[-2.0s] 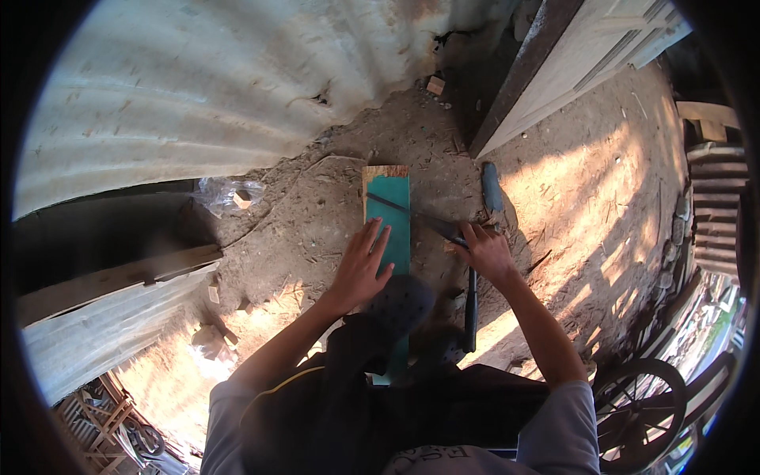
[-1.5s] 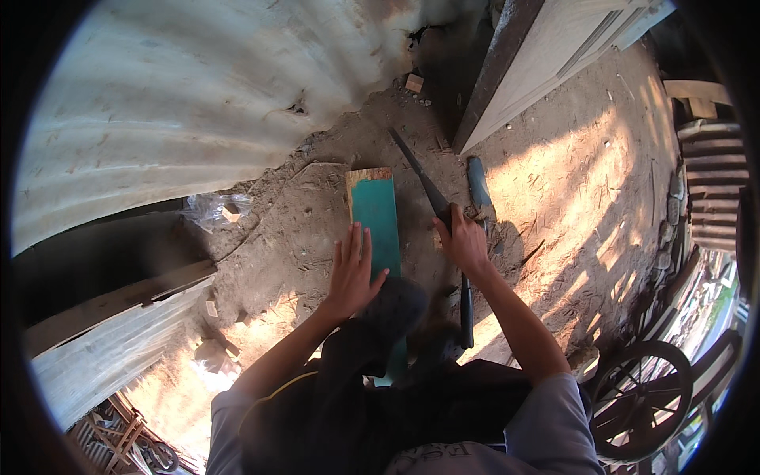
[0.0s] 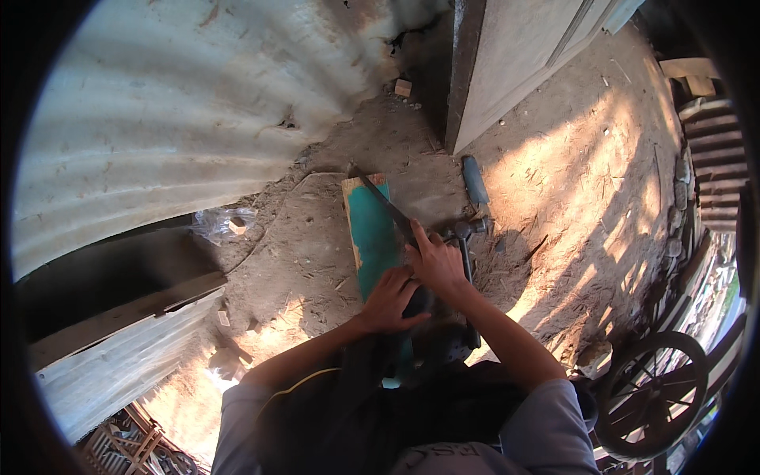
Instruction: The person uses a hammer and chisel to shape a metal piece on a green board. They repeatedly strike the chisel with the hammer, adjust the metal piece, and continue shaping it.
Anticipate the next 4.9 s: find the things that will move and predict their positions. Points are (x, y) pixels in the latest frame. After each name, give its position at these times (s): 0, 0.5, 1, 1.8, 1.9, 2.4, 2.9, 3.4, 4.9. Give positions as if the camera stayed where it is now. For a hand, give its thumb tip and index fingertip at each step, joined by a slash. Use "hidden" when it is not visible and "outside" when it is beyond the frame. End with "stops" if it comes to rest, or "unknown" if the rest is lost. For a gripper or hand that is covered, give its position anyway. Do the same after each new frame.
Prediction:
wooden-handled chisel: (401, 222) (423, 246) (416, 235) (413, 239) (420, 247) (415, 241) (417, 246) (420, 247) (405, 242)
right hand: (411, 249)/(417, 219) (433, 278)/(438, 248) (423, 262)/(431, 234) (421, 263)/(429, 235) (429, 274)/(437, 245) (425, 271)/(433, 241) (426, 276)/(434, 247) (434, 277)/(440, 244) (410, 266)/(420, 233)

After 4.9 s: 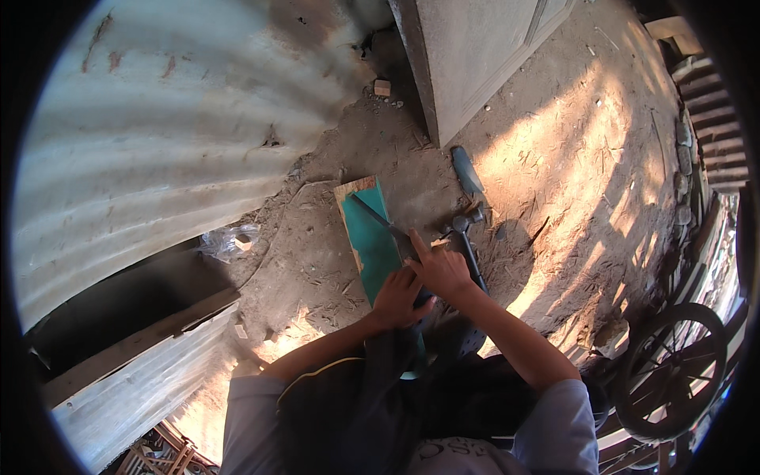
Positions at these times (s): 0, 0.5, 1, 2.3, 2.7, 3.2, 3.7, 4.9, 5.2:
wooden-handled chisel: (401, 241) (399, 236) (380, 244) (371, 237) (366, 232) stops
ball-peen hammer with black handle: (470, 258) (470, 258) (469, 258) (460, 303) (425, 319) (443, 364) (439, 326) (443, 314) (464, 350)
left hand: (430, 303)/(425, 276) (431, 262)/(432, 237) (410, 262)/(398, 253) (400, 250)/(385, 248) (401, 242)/(385, 243) (400, 240)/(384, 240) (403, 241)/(387, 242) stops
right hand: (409, 265)/(415, 231) (434, 248)/(433, 250) (463, 275)/(475, 260) (443, 320)/(451, 302) (425, 331)/(436, 302) (438, 375)/(445, 339) (444, 341)/(449, 315) (441, 333)/(449, 316) (444, 357)/(443, 330)

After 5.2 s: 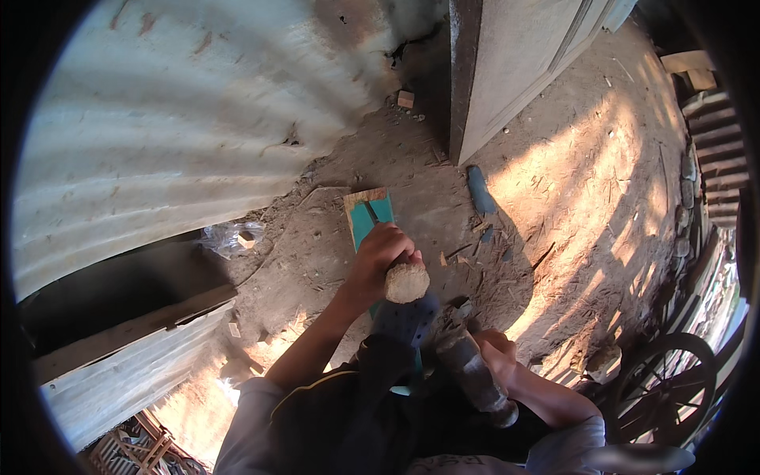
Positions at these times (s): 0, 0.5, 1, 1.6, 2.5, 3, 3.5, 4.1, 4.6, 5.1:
wooden-handled chisel: (387, 242) (392, 245) (393, 241) (392, 241) (394, 241) (386, 261) (409, 254) (418, 250) (405, 256) (399, 233)
ball-peen hammer with black handle: (471, 367) (460, 350) (465, 329) (455, 317) (477, 338) (458, 328) (536, 260) (517, 304) (500, 324) (501, 327)
left hand: (413, 256)/(404, 257) (421, 256)/(409, 259) (422, 243)/(413, 244) (425, 247)/(414, 248) (426, 253)/(414, 250) (418, 282)/(413, 278) (426, 273)/(430, 266) (435, 271)/(445, 258) (417, 284)/(430, 273) (407, 261)/(422, 245)
right hand: (450, 373)/(452, 346) (451, 350)/(453, 335) (462, 354)/(457, 327) (457, 333)/(454, 319) (462, 333)/(462, 324) (459, 350)/(467, 328) (515, 268)/(515, 252) (521, 280)/(510, 290) (499, 300)/(492, 312) (498, 303)/(493, 311)

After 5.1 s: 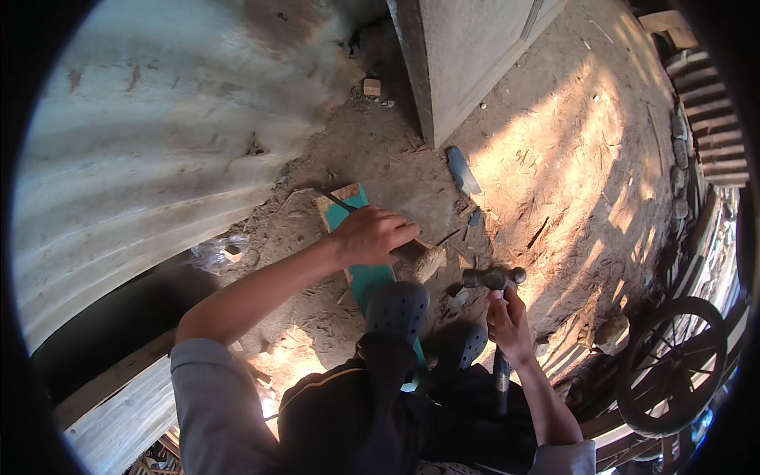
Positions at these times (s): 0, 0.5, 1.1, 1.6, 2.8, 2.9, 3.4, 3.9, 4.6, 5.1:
wooden-handled chisel: (382, 228) (403, 246) (402, 233) (416, 212) (411, 182) (412, 182) (410, 180) (411, 181) (401, 203) (385, 219)
ball-peen hammer with black handle: (500, 315) (500, 305) (510, 293) (556, 271) (574, 254) (575, 252) (586, 230) (571, 229) (532, 234) (543, 248)
left hand: (394, 255)/(407, 238) (416, 273)/(431, 254) (420, 258)/(431, 237) (442, 224)/(446, 205) (446, 186)/(442, 163) (445, 184)/(441, 160) (440, 182)/(433, 162) (439, 183)/(432, 164) (429, 221)/(428, 203) (405, 225)/(407, 214)
right hand: (495, 290)/(490, 298) (497, 280)/(491, 287) (518, 277)/(506, 282) (581, 243)/(559, 245) (603, 220)/(581, 218) (602, 216)/(579, 214) (618, 182)/(594, 190) (588, 179)/(568, 192) (545, 194)/(534, 218) (557, 208)/(542, 220)

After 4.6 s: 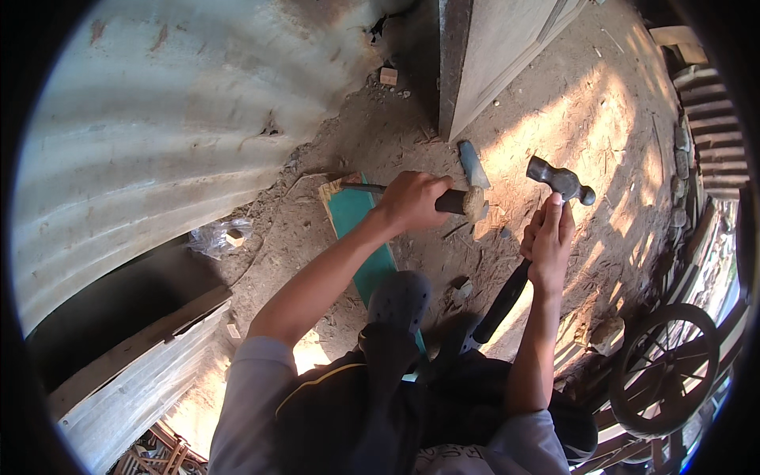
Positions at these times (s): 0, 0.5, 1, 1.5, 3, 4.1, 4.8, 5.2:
wooden-handled chisel: (413, 196) (398, 210) (263, 188) (269, 200) (287, 158) (292, 162) (291, 188) (303, 193)
ball-peen hammer with black handle: (541, 233) (551, 246) (547, 248) (543, 249) (538, 254) (533, 258) (514, 235) (489, 199)
left hand: (440, 215)/(440, 197) (418, 217)/(421, 206) (272, 171)/(263, 169) (281, 184)/(273, 186) (299, 138)/(296, 149) (315, 142)/(310, 153) (317, 178)/(306, 177) (330, 183)/(325, 187)
right hand: (556, 195)/(544, 217) (566, 209)/(551, 220) unknown

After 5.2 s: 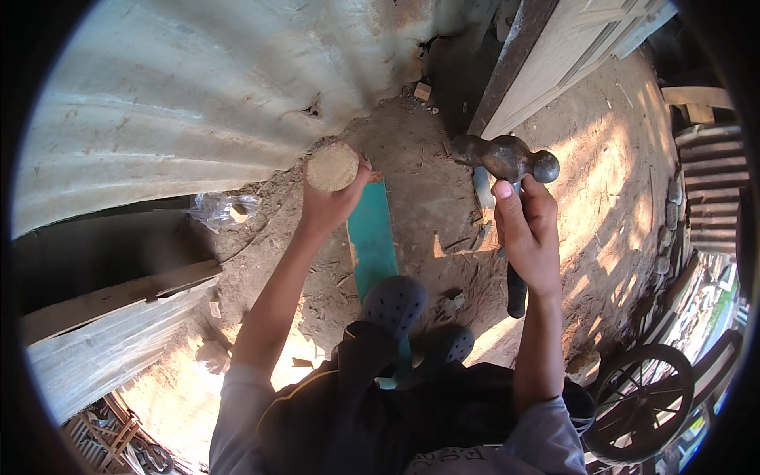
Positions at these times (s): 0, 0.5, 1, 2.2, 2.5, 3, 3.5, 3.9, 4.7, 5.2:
wooden-handled chisel: (336, 170) (345, 165) (343, 167) (354, 170) (361, 167) (358, 159) (351, 178) (373, 156) (363, 166) (365, 168)
ball-peen hammer with black handle: (512, 199) (501, 200) (509, 196) (506, 202) (518, 150) (410, 133) (388, 160) (477, 116) (446, 158) (432, 165)
left hand: (364, 165)/(359, 168) (374, 160)/(369, 162) (371, 160)/(365, 163) (379, 170)/(367, 162) (393, 169)/(379, 153) (391, 161)/(381, 153) (384, 169)/(379, 153) (393, 169)/(388, 156) stops
right hand: (498, 185)/(492, 170) (479, 180)/(481, 191) (488, 181)/(481, 153) (475, 200)/(470, 174) (451, 176)/(456, 139) (412, 143)/(437, 144) (388, 176)/(414, 140) (416, 148)/(435, 129) (443, 163)/(454, 166) (420, 179)/(436, 166)

